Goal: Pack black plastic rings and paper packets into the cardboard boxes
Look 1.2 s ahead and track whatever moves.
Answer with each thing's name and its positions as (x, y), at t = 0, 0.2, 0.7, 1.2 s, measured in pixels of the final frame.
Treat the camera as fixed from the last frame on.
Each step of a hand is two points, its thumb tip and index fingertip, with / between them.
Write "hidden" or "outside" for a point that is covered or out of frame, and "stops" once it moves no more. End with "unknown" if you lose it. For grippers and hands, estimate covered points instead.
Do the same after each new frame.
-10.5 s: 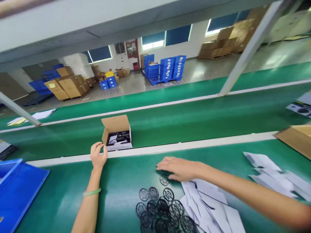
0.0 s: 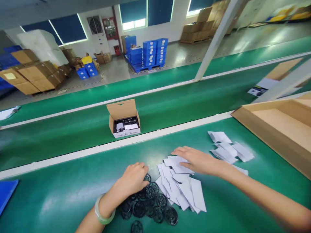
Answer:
black plastic ring: (146, 179) (147, 175) (165, 166) (158, 180)
flat white paper packet: (176, 159) (176, 159) (182, 158) (161, 160)
left hand: (146, 182)/(146, 173) (146, 178)/(148, 177) (171, 153)/(166, 155) (157, 148)/(157, 157)
right hand: (180, 162)/(170, 156) (185, 166)/(176, 156) (188, 156)/(187, 158) (209, 164)/(201, 157)

